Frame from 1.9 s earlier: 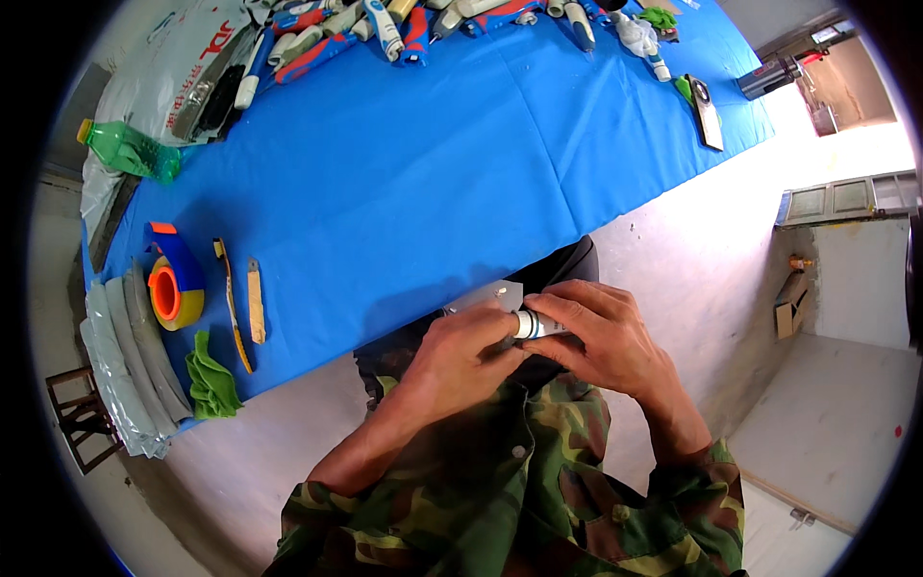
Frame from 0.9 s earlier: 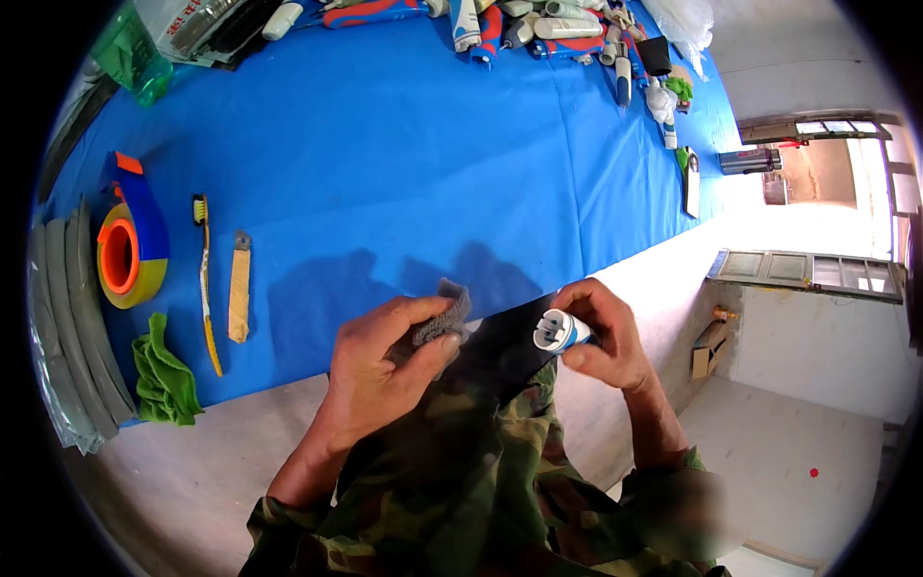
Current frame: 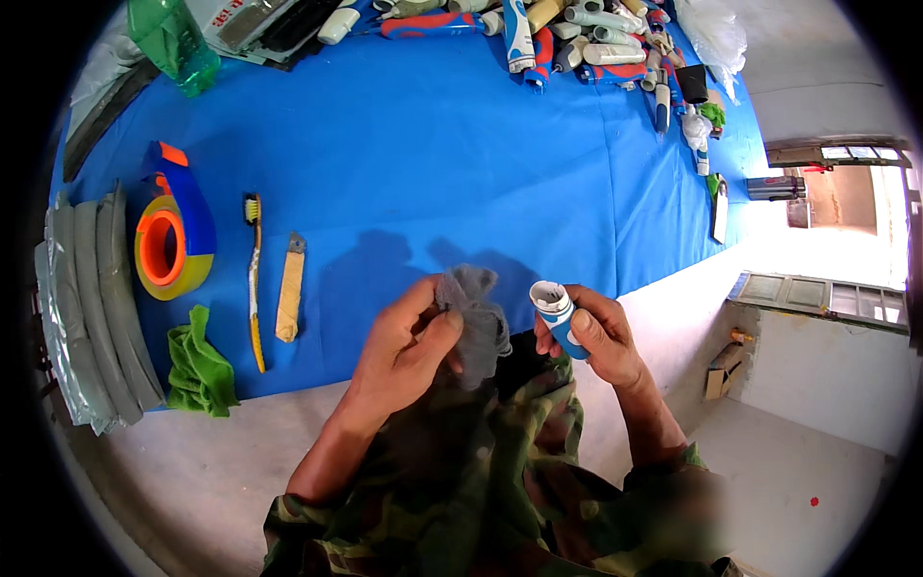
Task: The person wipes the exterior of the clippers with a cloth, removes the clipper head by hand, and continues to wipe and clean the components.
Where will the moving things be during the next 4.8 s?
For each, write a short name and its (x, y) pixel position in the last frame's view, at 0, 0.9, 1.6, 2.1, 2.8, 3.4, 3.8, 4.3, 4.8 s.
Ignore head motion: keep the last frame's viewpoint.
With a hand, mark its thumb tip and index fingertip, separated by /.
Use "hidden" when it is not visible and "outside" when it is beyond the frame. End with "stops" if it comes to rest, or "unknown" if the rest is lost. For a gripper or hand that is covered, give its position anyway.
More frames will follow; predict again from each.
blue and white clipper body: (562, 323) (569, 352) (553, 361) (586, 350) (554, 348) (531, 322) (528, 311) (513, 291) (515, 285)
gray cloth: (475, 322) (514, 317) (549, 334) (491, 345) (515, 322) (509, 312) (414, 294) (402, 233) (420, 218)
left hand: (460, 315)/(473, 291) (518, 348)/(501, 317) (537, 377)/(545, 326) (482, 348)/(467, 316) (508, 319)/(489, 303) (500, 327)/(496, 312) (373, 235)/(353, 212) (395, 238)/(393, 203) (413, 231)/(416, 214)
right hand: (581, 311)/(536, 302) (587, 348)/(545, 338) (564, 361)/(556, 364) (608, 329)/(566, 358) (569, 336)/(527, 331) (552, 318)/(520, 302) (548, 311)/(523, 304) (531, 320)/(507, 299) (526, 319)/(511, 301)

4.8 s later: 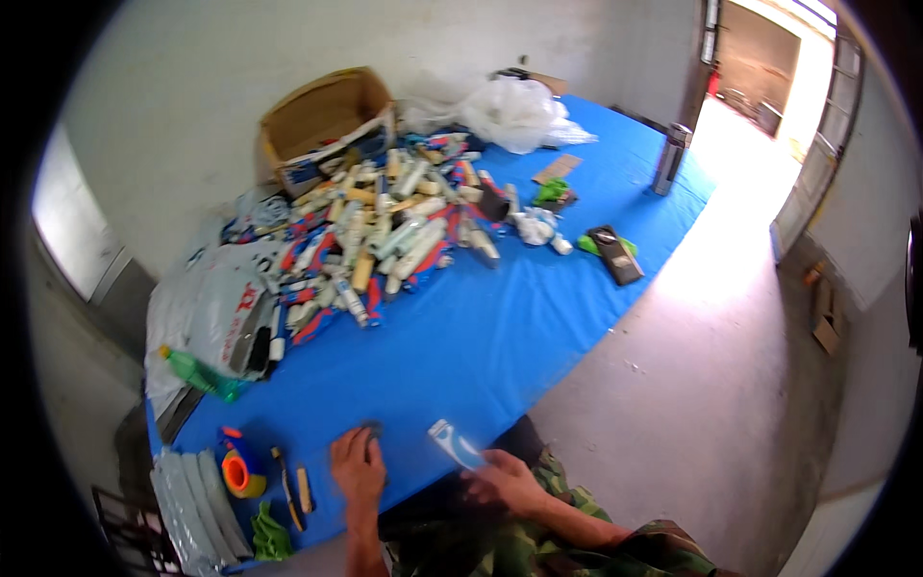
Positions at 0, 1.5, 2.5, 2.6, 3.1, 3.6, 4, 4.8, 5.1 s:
blue and white clipper body: (460, 449) (438, 419) (436, 419) (436, 419) (436, 418) (435, 419) (428, 422) (421, 423) (420, 422)
gray cloth: (371, 434) (385, 424) (384, 424) (384, 424) (383, 425) (383, 425) (382, 428) (380, 433) (442, 428)
left hand: (371, 443)/(367, 433) (391, 439)/(382, 430) (391, 440)/(381, 430) (390, 440)/(381, 430) (390, 440)/(380, 430) (388, 440)/(379, 431) (383, 443)/(377, 432) (380, 446)/(375, 437) (445, 451)/(445, 437)
right hand: (477, 468)/(471, 459) (465, 445)/(462, 414) (465, 443)/(463, 419) (464, 444)/(464, 418) (464, 441)/(464, 419) (463, 442)/(463, 421) (454, 444)/(455, 423) (451, 444)/(451, 426) (457, 449)/(452, 427)

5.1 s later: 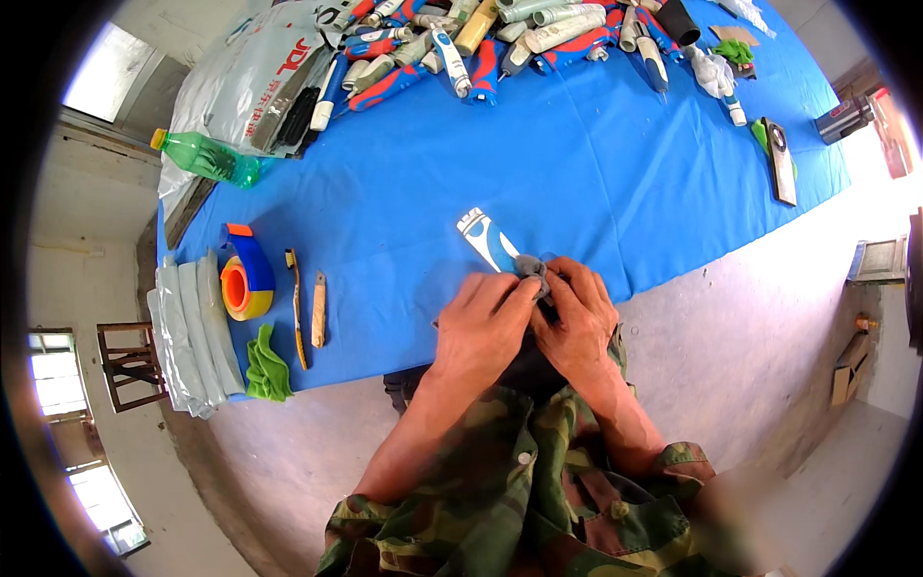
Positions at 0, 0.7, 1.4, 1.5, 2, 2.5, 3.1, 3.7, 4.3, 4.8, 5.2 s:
blue and white clipper body: (498, 248) (487, 243) (497, 255) (496, 254) (494, 256) (473, 255) (480, 277) (471, 269) (482, 281) (495, 289) (452, 258)
gray cloth: (529, 270) (510, 258) (533, 283) (520, 274) (523, 271) (501, 270) (475, 307) (502, 282) (484, 309) (498, 275) (502, 283)
left hand: (522, 301)/(532, 285) (505, 272)/(505, 264) (527, 300)/(530, 293) (516, 290)/(516, 286) (526, 296)/(531, 284) (506, 292)/(507, 281) (465, 273)/(468, 264) (502, 302)/(508, 291) (466, 282)/(469, 271) (489, 279)/(491, 272) (501, 285)/(502, 284)
right hand: (533, 300)/(541, 271) (525, 298)/(538, 274) (529, 300)/(544, 278) (530, 297)/(542, 276) (533, 297)/(544, 277) (522, 305)/(530, 283) (514, 309)/(524, 291) (517, 310)/(522, 286) (508, 308)/(517, 285) (508, 307)/(515, 287) (515, 311)/(518, 292)

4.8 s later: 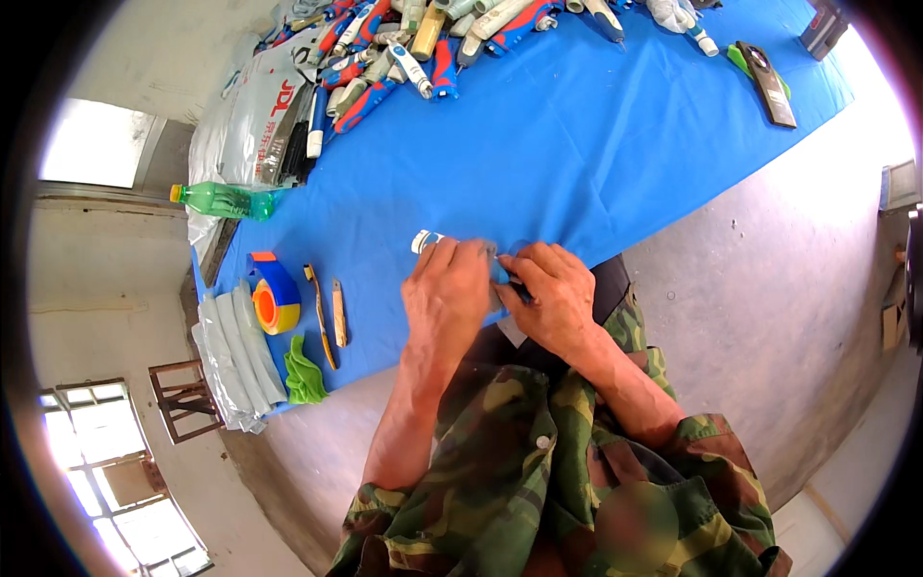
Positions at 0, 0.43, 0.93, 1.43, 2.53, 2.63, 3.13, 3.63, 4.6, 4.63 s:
blue and white clipper body: (492, 268) (446, 245) (467, 254) (479, 260) (465, 257) (464, 256) (464, 257) (470, 254) (476, 261) (479, 262)
gray cloth: (489, 254) (494, 261) (501, 268) (477, 285) (488, 264) (485, 262) (490, 267) (482, 261) (476, 251) (474, 249)
left hand: (481, 258)/(482, 252) (495, 263)/(495, 261) (506, 289)/(508, 277) (458, 261)/(456, 252) (490, 285)/(489, 272) (485, 284)/(485, 273) (487, 289)/(489, 279) (478, 278)/(479, 269) (471, 272)/(472, 268) (467, 269)/(467, 265)

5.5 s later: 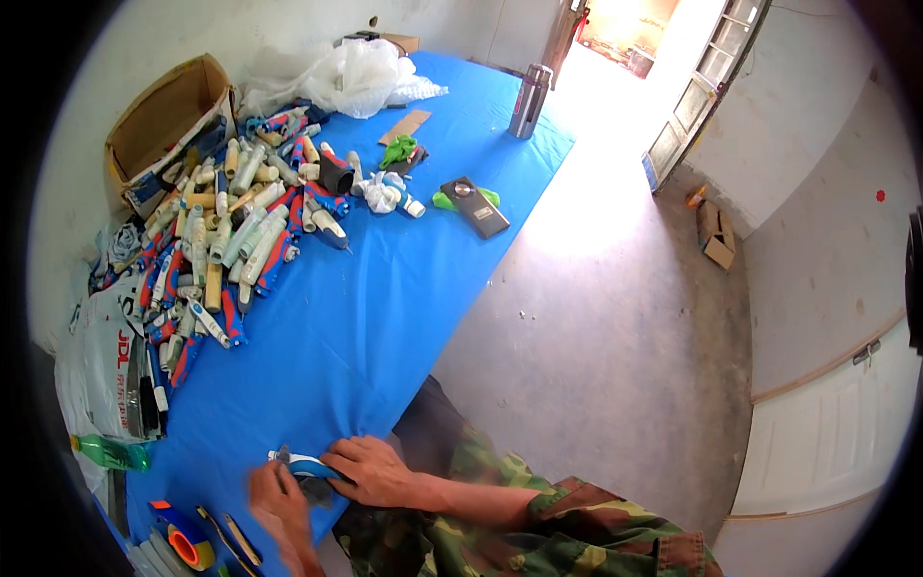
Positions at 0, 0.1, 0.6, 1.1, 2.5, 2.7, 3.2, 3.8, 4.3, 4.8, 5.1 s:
blue and white clipper body: (307, 466) (312, 462) (305, 459) (313, 450) (322, 443) (319, 442) (320, 445) (321, 443) (320, 445) (325, 446) (319, 442)
gray cloth: (307, 485) (308, 463) (309, 480) (303, 437) (306, 427) (297, 419) (290, 434) (301, 471) (298, 463) stops
left hand: (281, 471)/(277, 466) (306, 473)/(300, 462) (280, 465)/(280, 452) (301, 456)/(299, 446) (307, 447)/(305, 436) (286, 429)/(284, 419) (283, 439)/(280, 427) (292, 411)/(293, 407) (286, 436)/(285, 427) (293, 405)/(297, 403) (288, 425)/(283, 419)
right hand: (334, 479)/(322, 456) (334, 477)/(320, 451) (337, 475)/(319, 451) (337, 468)/(337, 453) (344, 450)/(331, 435) (344, 449)/(331, 434) (340, 465)/(334, 437) stops

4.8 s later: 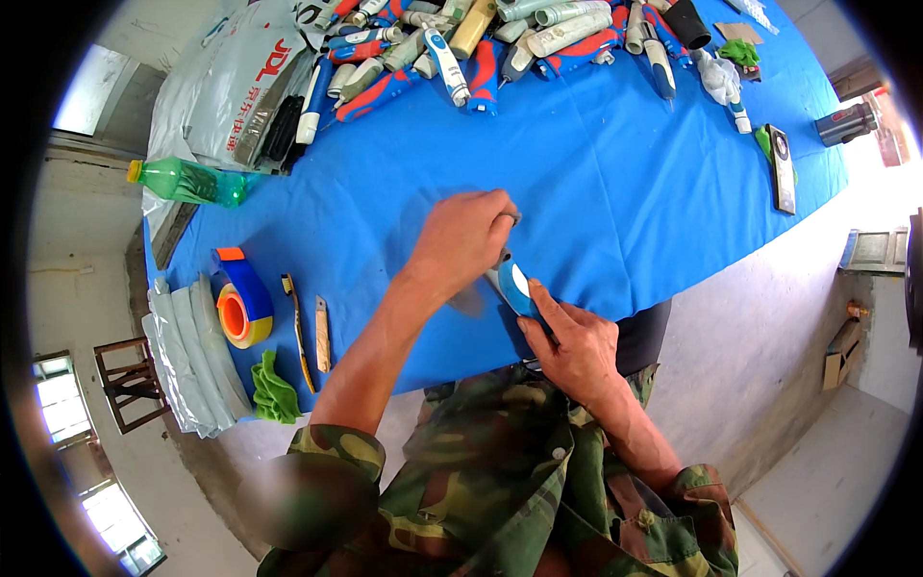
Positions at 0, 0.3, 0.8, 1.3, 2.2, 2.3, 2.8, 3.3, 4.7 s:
blue and white clipper body: (515, 287) (512, 279) (511, 280) (515, 286) (505, 282) (504, 284) (496, 299) (491, 303) (495, 296)
gray cloth: (472, 294) (475, 288) (466, 292) (464, 302) (455, 256) (453, 264) (467, 263) (442, 304) (489, 312)
left hand: (509, 219)/(511, 218) (487, 240)/(486, 228) (473, 250)/(472, 237) (495, 240)/(494, 235) (462, 291)/(473, 269) (455, 293)/(463, 275) (463, 280)/(463, 272) (455, 268)/(453, 266) (488, 306)/(493, 298)
right hand: (527, 321)/(534, 282) (526, 315)/(534, 281) (528, 318)/(535, 281) (528, 325)/(535, 284) (520, 316)/(533, 286) (519, 316)/(534, 289) (511, 329)/(523, 300) stops

